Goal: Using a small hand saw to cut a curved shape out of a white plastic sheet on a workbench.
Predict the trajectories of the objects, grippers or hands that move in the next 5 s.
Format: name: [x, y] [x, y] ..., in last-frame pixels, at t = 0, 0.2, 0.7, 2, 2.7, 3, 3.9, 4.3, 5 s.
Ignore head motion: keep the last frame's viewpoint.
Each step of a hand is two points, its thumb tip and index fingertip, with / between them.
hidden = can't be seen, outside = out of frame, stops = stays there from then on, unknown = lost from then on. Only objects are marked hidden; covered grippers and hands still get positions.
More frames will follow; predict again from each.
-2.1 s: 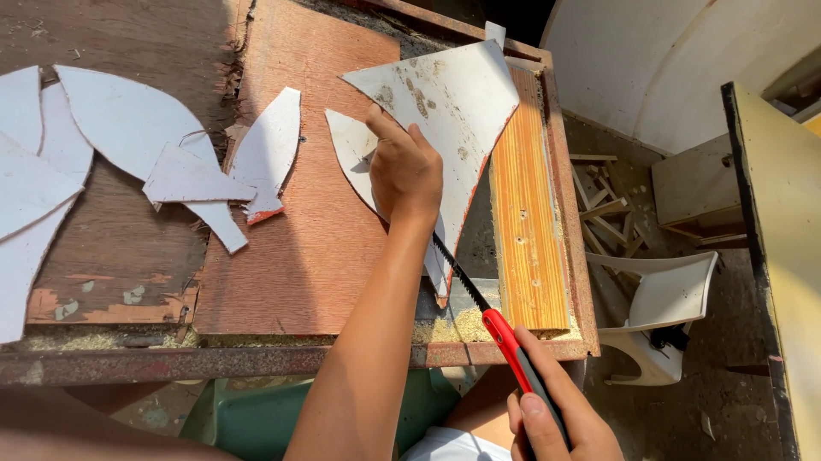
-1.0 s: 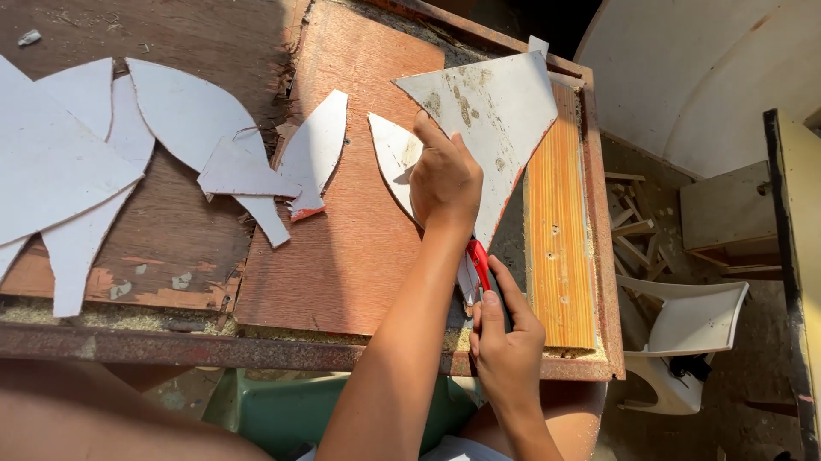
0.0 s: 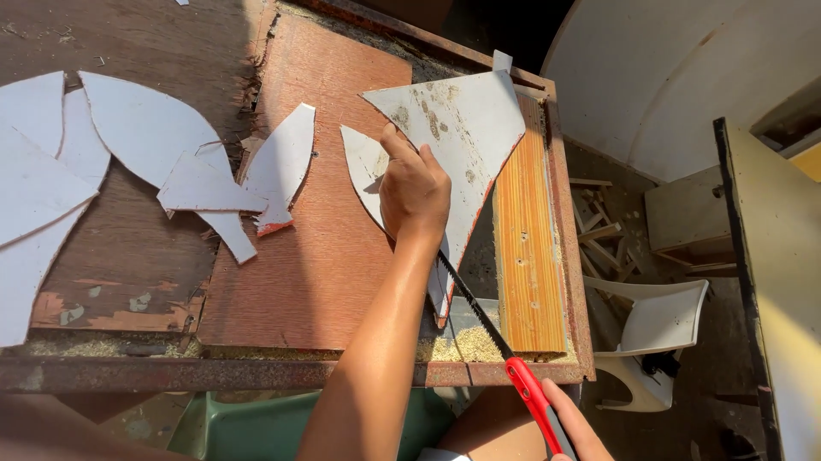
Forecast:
red-handled hand saw: [514, 366] [510, 379] [482, 331] [505, 348] [451, 279] [457, 251] [515, 348] [527, 357] [468, 317]
right hand: outside/[553, 383] outside/[543, 395] [505, 388]/[497, 336] [540, 414]/[526, 355] [471, 312]/[463, 273] [469, 296]/[471, 262] [552, 427]/[540, 368] [549, 447]/[556, 368] [492, 363]/[478, 312]

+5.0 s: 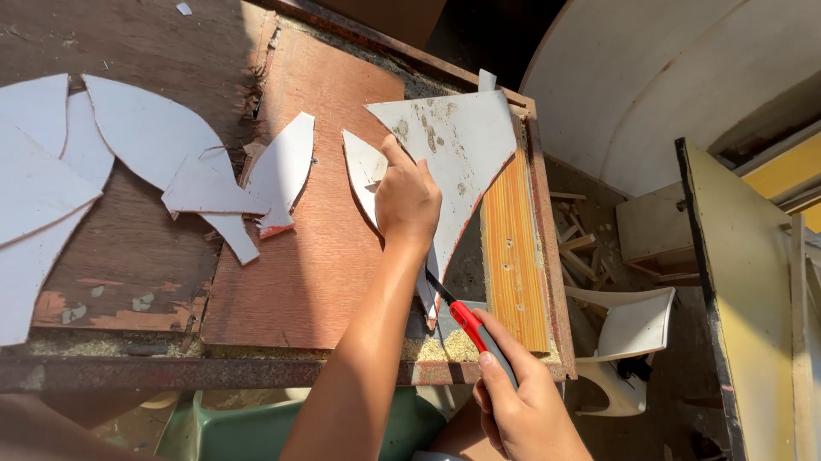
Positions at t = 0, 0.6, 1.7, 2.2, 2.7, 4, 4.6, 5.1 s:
red-handled hand saw: [459, 311] [443, 278] [491, 285] [499, 301] [506, 315] [469, 253] hidden hidden
large stained white plastic sheet: [441, 161] [442, 157] [444, 160] [438, 146] [399, 129] [393, 128] [391, 134] [401, 140]
left hand: [421, 161]/[396, 141] [419, 156]/[397, 145] [402, 168]/[393, 137] [412, 154]/[386, 127] [387, 184]/[362, 160] [400, 237]/[396, 214] [404, 236]/[381, 176] [401, 235]/[387, 172]
right hand: [482, 353]/[468, 307] [458, 312]/[453, 278] [519, 356]/[520, 312] unknown

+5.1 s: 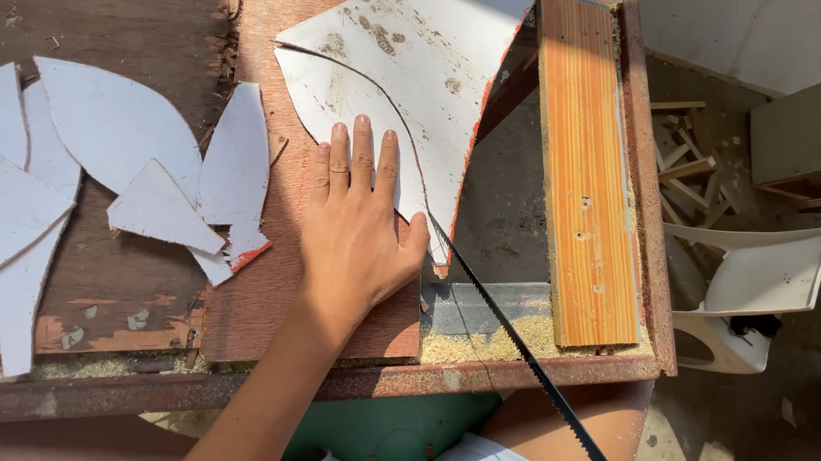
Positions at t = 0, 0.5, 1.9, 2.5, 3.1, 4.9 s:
red-handled hand saw: hidden [570, 390] [452, 287] [459, 293] [438, 311] hidden
large stained white plastic sheet: [403, 83] [404, 87] [424, 97] [428, 113] [428, 87] [443, 88]
left hand: [417, 215]/[390, 132] [413, 214]/[394, 134] [418, 220]/[408, 132] [419, 221]/[413, 138] [417, 216]/[413, 134] [426, 189]/[428, 132]

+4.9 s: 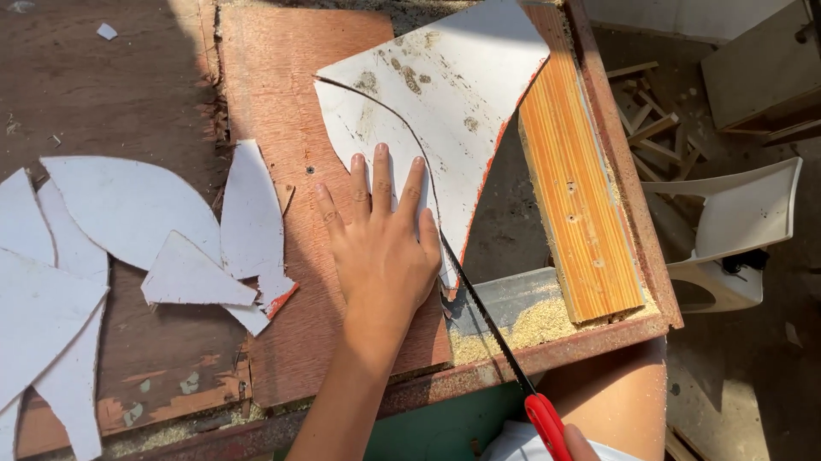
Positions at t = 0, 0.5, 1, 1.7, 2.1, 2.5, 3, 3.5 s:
red-handled hand saw: hidden [524, 382] [514, 372] [492, 348] [490, 327] [472, 315] [465, 297] [457, 288]
large stained white plastic sheet: [427, 118] [429, 119] [431, 133] [433, 136] [437, 136] [444, 146] [460, 119] [466, 115]
left hand: [429, 211]/[421, 158] [424, 213]/[423, 159] [428, 215]/[426, 161] [431, 211]/[430, 158] [429, 212]/[429, 158] [429, 218]/[435, 165] [430, 209]/[439, 157] [437, 210]/[443, 162]

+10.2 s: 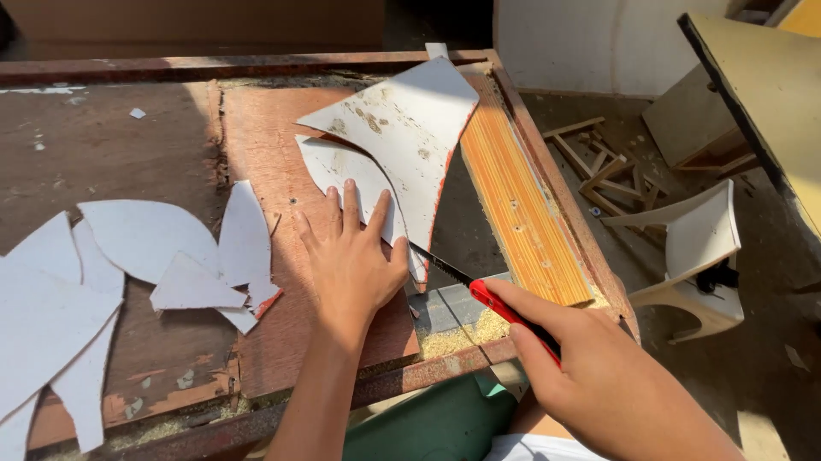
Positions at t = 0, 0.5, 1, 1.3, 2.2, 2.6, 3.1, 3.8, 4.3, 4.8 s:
red-handled hand saw: [482, 291] [450, 284] [437, 270] [446, 271] [415, 291] [408, 298] [403, 287] [435, 294] [578, 318] [641, 292]
large stained white plastic sheet: [390, 147] [396, 156] [401, 155] [406, 161] [406, 164] [398, 162] [382, 161] [397, 158] [386, 148] [394, 143]
left hand: [402, 238]/[386, 192] [402, 243]/[389, 197] [404, 245]/[393, 198] [414, 247]/[397, 199] [399, 243]/[394, 196] [387, 239]/[381, 197] [378, 242]/[359, 197] [369, 236]/[358, 196] [371, 219]/[353, 179] [433, 279]/[402, 211]
right hand: [515, 328]/[475, 284] [477, 311]/[447, 279] [451, 290]/[435, 302] [464, 291]/[445, 264] [415, 340]/[396, 321] [406, 368]/[391, 343] [404, 337]/[380, 336] [455, 359]/[424, 335] [632, 397]/[601, 337] [640, 347]/[650, 296]

